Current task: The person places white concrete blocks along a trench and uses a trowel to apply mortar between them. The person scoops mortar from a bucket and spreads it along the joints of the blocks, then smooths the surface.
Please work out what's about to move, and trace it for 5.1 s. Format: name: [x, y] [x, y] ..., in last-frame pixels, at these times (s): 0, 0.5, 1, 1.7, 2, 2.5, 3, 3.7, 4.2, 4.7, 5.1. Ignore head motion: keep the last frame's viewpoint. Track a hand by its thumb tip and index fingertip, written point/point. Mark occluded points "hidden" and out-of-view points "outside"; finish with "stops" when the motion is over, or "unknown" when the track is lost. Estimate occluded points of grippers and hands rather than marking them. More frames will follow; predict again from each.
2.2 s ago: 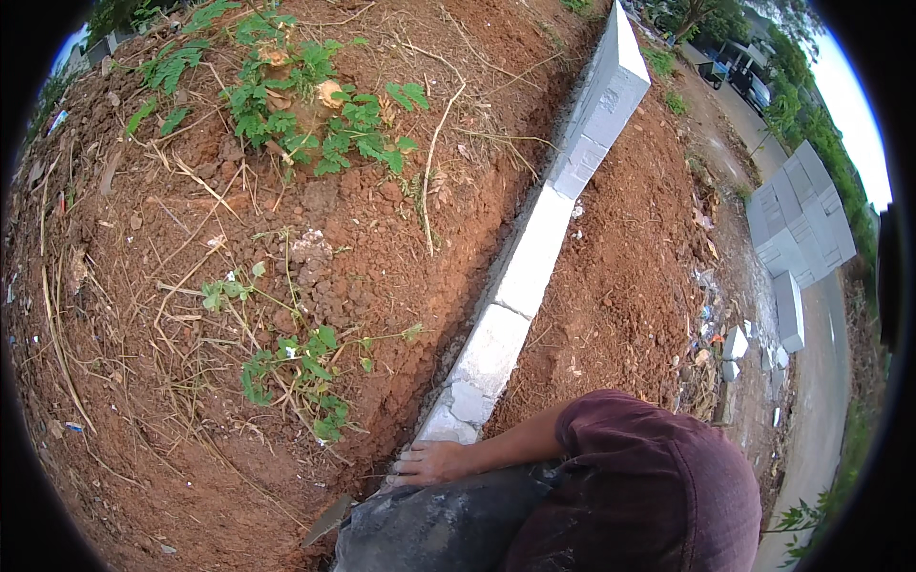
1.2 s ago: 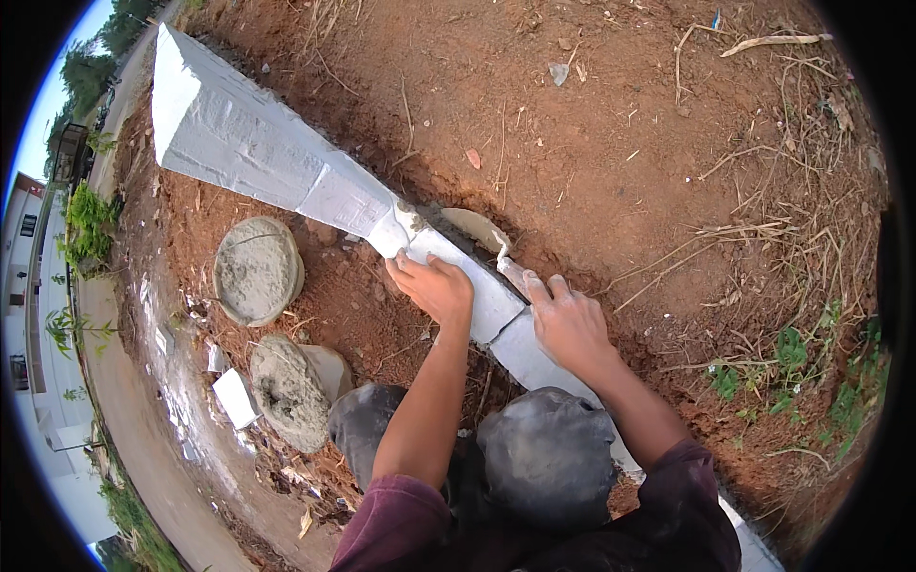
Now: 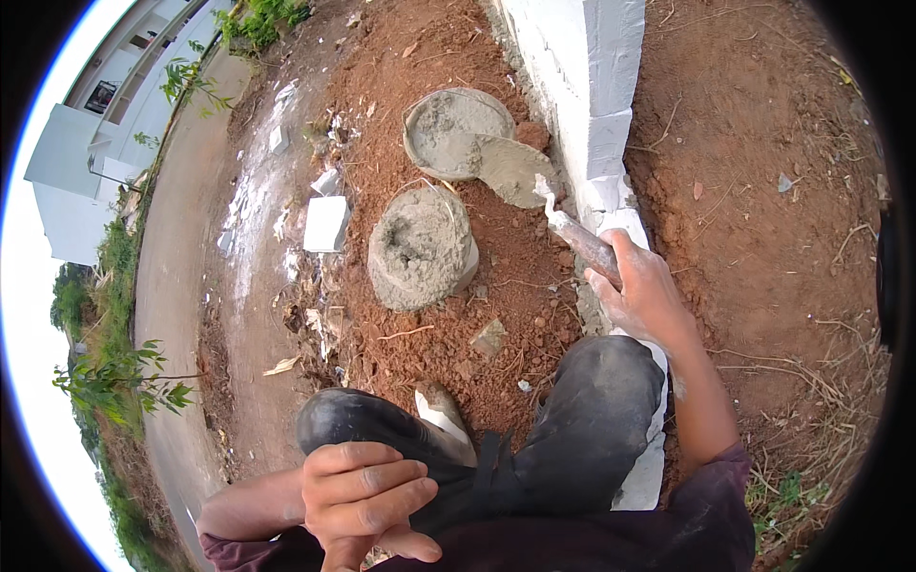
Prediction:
metal trowel with wooden handle: [532, 186] [460, 172] [420, 183] [438, 181] [441, 217] [442, 201] [447, 228] [443, 246] [452, 241] [578, 270] [703, 266]
left hand: [455, 553]/[408, 564] [399, 557]/[352, 565] [342, 497]/[343, 483] [300, 496]/[322, 477] [300, 488]/[327, 475] [307, 488]/[252, 476] [349, 444]/[334, 424] [379, 447]/[367, 415] [396, 436]/[386, 398] [424, 404]/[421, 378] [443, 377]/[438, 353]
right hand: [596, 273]/[607, 240] [518, 208]/[516, 192] [493, 221]/[477, 193] [505, 215]/[488, 187] [517, 252]/[496, 223] [504, 245]/[500, 210] [481, 265]/[495, 251] [486, 278]/[494, 272] [495, 292]/[503, 282] [608, 363]/[619, 344] [695, 341]/[707, 338]

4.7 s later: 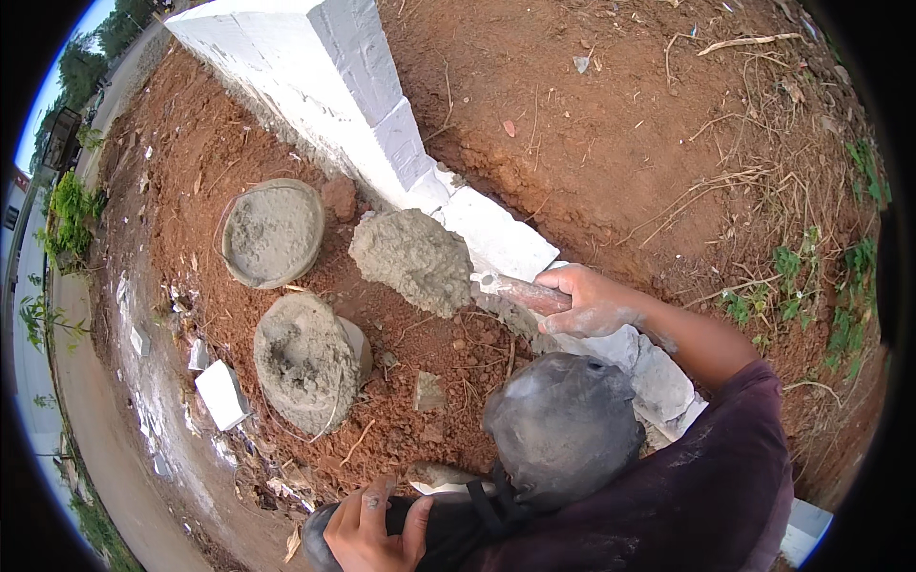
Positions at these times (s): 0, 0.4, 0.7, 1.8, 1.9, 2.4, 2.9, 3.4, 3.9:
metal trowel with wooden handle: [451, 275] [558, 182] [529, 190] [537, 200] [539, 198] [539, 210] [542, 209] [565, 230] [543, 209]
left hand: [418, 499]/[393, 480] [413, 461]/[390, 444] [421, 454]/[392, 438] [414, 453]/[393, 441] [418, 449]/[394, 434] [424, 450]/[395, 423] stops
right hand: [543, 328]/[538, 305] [601, 245]/[609, 234] [571, 252]/[580, 231] [575, 241]/[559, 225] [578, 244]/[563, 225] [589, 254]/[565, 236] [590, 258]/[571, 241] [603, 274]/[597, 271] [562, 241]/[566, 245]

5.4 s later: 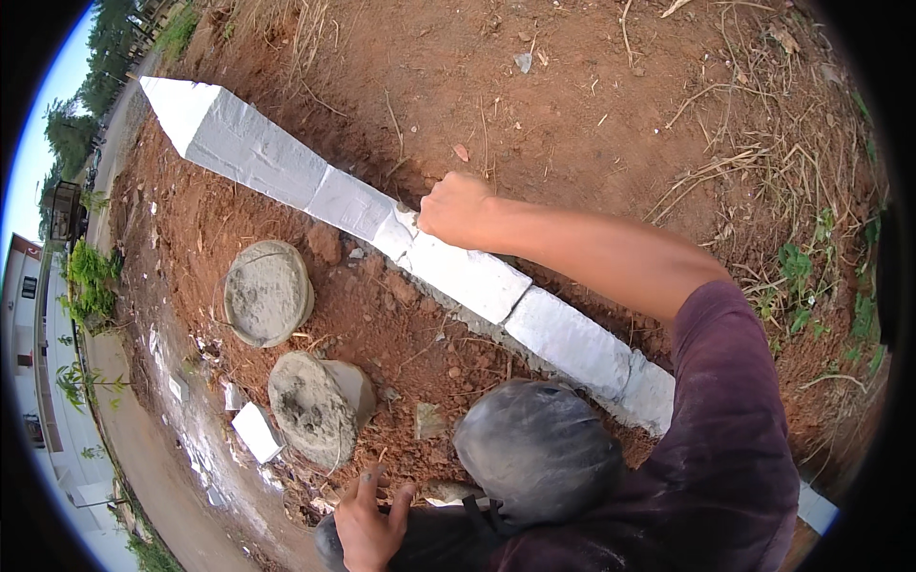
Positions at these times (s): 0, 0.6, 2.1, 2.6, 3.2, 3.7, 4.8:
metal trowel with wooden handle: hidden [416, 200] outside outside outside outside [695, 561]
bucket of mortar with wire handle: [319, 406] [319, 406] [329, 433] [577, 564] [738, 565] [747, 561] [747, 561]
left hand: [411, 490]/[386, 470] [424, 501]/[394, 479] [328, 460]/[299, 461] outside outside unknown

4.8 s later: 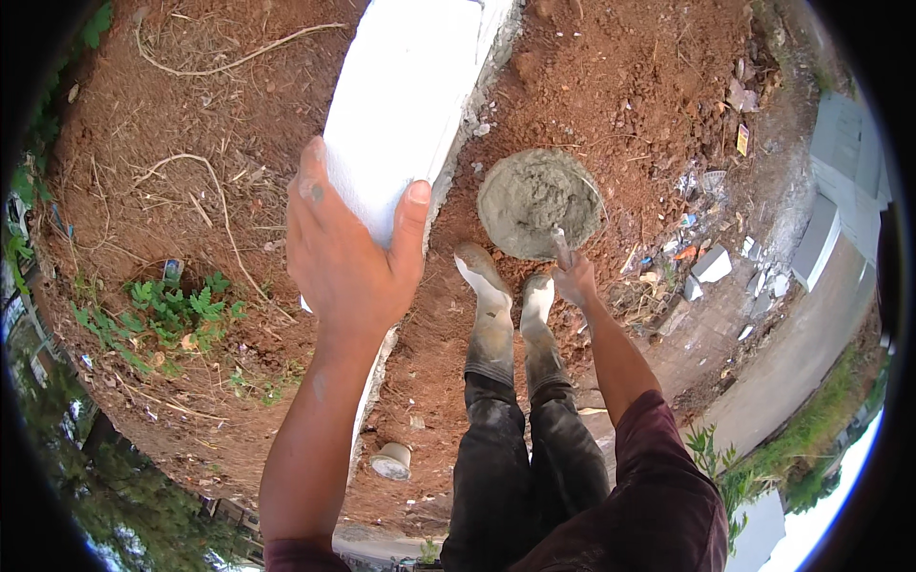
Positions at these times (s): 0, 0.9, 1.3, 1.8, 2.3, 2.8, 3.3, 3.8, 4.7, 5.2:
metal trowel with wooden handle: [555, 232] [568, 245] [625, 243] outside outside [651, 208] [611, 245] [568, 245] [557, 244] [595, 236]
left hand: [420, 187]/[316, 138] [415, 183]/[319, 139] [429, 183]/[350, 147] [446, 174]/[375, 143] [439, 182]/[367, 149] [428, 186]/[347, 155] [412, 189]/[331, 156] [404, 199]/[323, 165] [408, 202]/[327, 161] [411, 193]/[331, 160]
right hand: [555, 265]/[562, 259] [572, 297]/[582, 292] [642, 337]/[652, 334] unknown

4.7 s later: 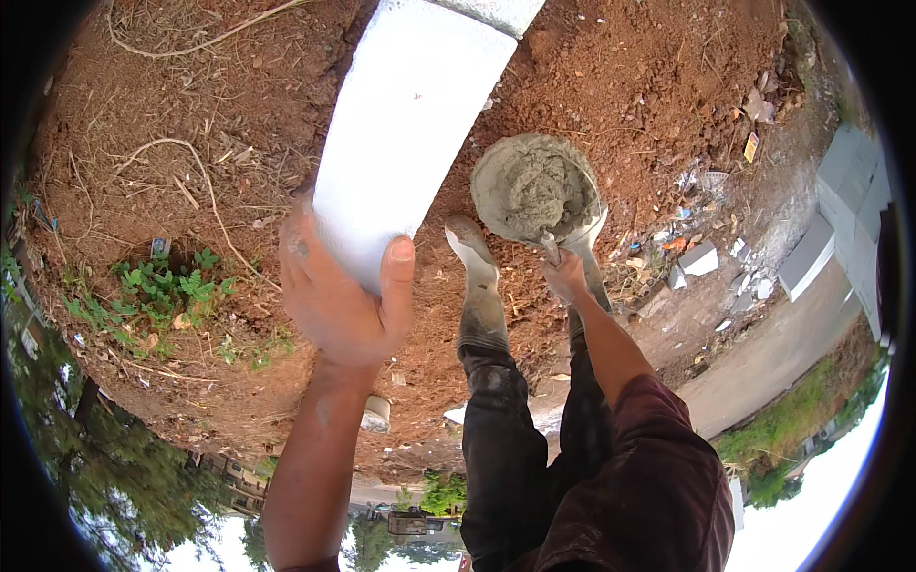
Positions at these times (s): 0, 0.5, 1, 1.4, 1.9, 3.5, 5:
metal trowel with wooden handle: [545, 229] [585, 230] [737, 176] outside hidden [513, 259] [543, 237]
left hand: [404, 243]/[316, 191] [407, 234]/[320, 189] [377, 196]/[353, 194] [378, 194]/[355, 195] [378, 196]/[351, 196] [352, 204]/[335, 202] [352, 202]/[328, 200]
right hand: [544, 264]/[550, 263] [606, 270]/[613, 266] [772, 259]/[792, 260] unknown

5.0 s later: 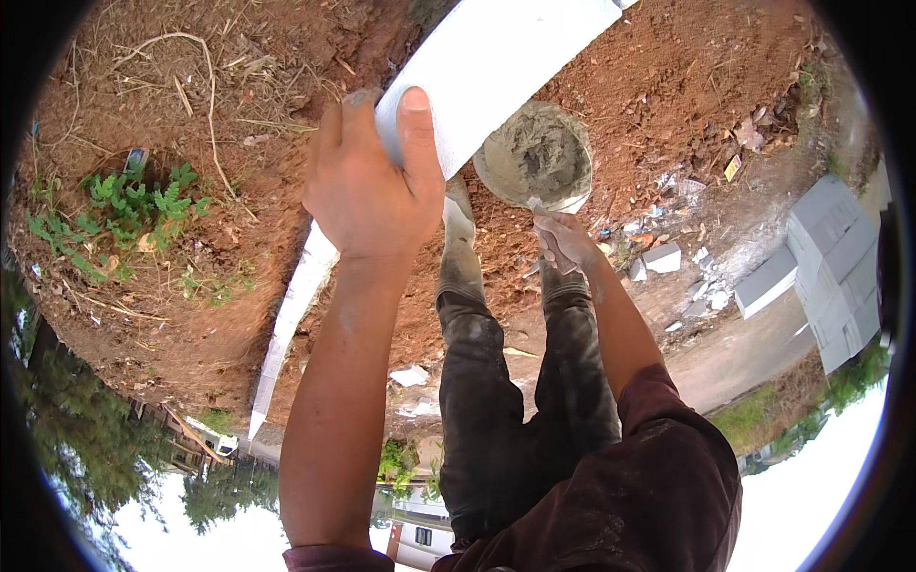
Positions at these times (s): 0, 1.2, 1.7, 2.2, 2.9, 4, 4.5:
metal trowel with wooden handle: [535, 200] [551, 178] [547, 178] [537, 162] [518, 149] [591, 184] outside
left hand: [420, 100]/[378, 102] [417, 104]/[384, 105] [414, 101]/[389, 105] [407, 103]/[384, 115] [403, 107]/[386, 111] [432, 110]/[394, 107] [441, 112]/[402, 108]
right hand: [538, 217]/[537, 227] [548, 202]/[557, 201] [541, 208]/[552, 210] [535, 189]/[548, 193] [520, 180]/[533, 182] [606, 259]/[616, 251] [832, 100]/[840, 92]

